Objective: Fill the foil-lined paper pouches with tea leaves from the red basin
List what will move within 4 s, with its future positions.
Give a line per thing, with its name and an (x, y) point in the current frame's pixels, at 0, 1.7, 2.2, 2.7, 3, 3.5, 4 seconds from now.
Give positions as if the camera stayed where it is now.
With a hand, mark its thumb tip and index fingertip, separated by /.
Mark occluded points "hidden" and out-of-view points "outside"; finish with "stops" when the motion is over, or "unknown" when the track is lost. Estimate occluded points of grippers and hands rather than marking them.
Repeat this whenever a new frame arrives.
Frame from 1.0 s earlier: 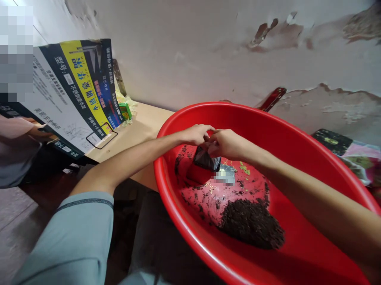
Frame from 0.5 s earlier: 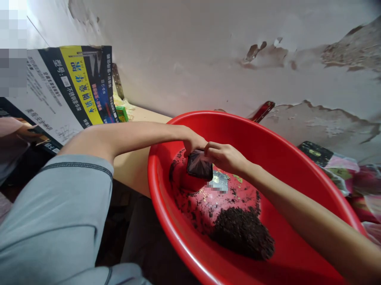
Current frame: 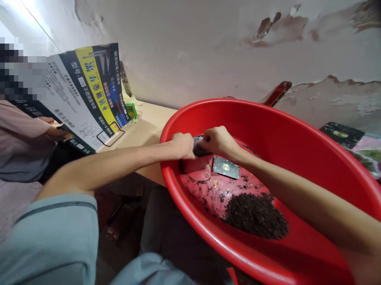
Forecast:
red rectangular tea tin: (196, 158) (207, 165) (202, 163) (196, 167) (195, 165) (195, 167) (197, 169)
black tin lid with gold pattern: (226, 167) (226, 167) (230, 142) (200, 152) (195, 151) (195, 151) (199, 153)
left hand: (198, 160)/(188, 145) (203, 166)/(207, 156) (207, 166)/(206, 163) (186, 167)/(188, 161) (197, 160)/(196, 143) (196, 163)/(195, 144) (201, 171)/(202, 141)
right hand: (202, 142)/(206, 145) (225, 158)/(222, 153) (228, 154)/(228, 139) (204, 166)/(198, 144) (200, 170)/(194, 146) (201, 164)/(197, 142) (202, 151)/(201, 142)

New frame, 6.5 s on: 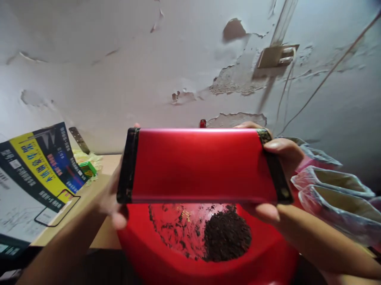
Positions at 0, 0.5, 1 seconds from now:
red rectangular tea tin: (202, 165) (182, 148) (187, 142)
black tin lid with gold pattern: (127, 165) (146, 153) (165, 146)
right hand: (188, 200)/(193, 148) (194, 171)/(219, 144) (180, 169)/(173, 151)

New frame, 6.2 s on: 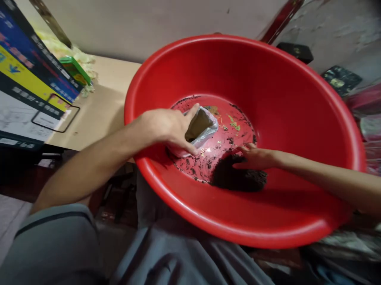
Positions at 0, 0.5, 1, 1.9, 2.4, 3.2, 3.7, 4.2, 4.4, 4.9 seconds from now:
pink container with plastic liner: (196, 131) (189, 132) (173, 126) (177, 126) (177, 123) (178, 122) (180, 121) (179, 120) stops
left hand: (195, 153)/(197, 103) (194, 118)/(194, 115) (163, 109)/(169, 101) (174, 111)/(174, 107) (173, 110)/(175, 106) (179, 113)/(176, 106) (182, 104)/(177, 104) (183, 103)/(177, 103) (188, 75)/(180, 92) (180, 63)/(178, 87)

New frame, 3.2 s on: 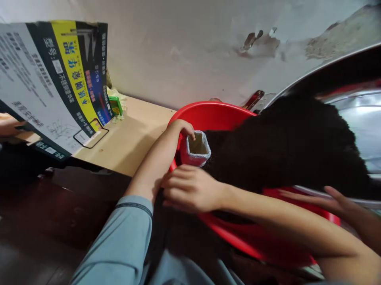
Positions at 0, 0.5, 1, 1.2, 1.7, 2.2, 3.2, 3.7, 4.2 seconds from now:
left hand: (198, 144)/(193, 139) (199, 138)/(193, 137) (200, 138)/(194, 137) (207, 121)/(196, 129) (202, 114)/(195, 126) (209, 122)/(199, 124) (202, 116)/(198, 126) (202, 118)/(198, 126) (202, 123)/(195, 129)
right hand: (169, 202)/(172, 197) (208, 159)/(210, 157) (214, 138)/(212, 139) (222, 119)/(218, 121) (215, 121)/(206, 128) (225, 147)/(232, 137) (211, 118)/(213, 119) (207, 123)/(206, 122) (221, 153)/(229, 140)

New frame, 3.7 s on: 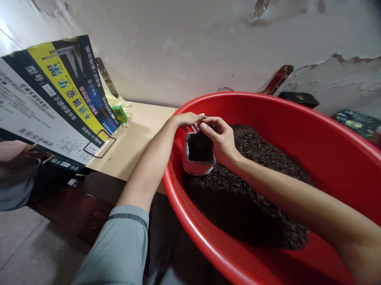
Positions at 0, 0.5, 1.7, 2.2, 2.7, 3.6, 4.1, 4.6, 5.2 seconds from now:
left hand: (204, 116)/(203, 125) (205, 121)/(199, 128) (202, 135)/(193, 137) (203, 130)/(199, 134) (197, 132)/(198, 134) (202, 130)/(198, 133) (200, 130)/(198, 131) (203, 133)/(198, 134) (197, 135)/(196, 133)
right hand: (201, 124)/(203, 122) (232, 155)/(244, 137) (237, 148)/(241, 141) (238, 137)/(239, 136) (210, 115)/(212, 119) (225, 157)/(228, 139) (227, 153)/(226, 142) (223, 115)/(234, 107) (204, 125)/(213, 116)

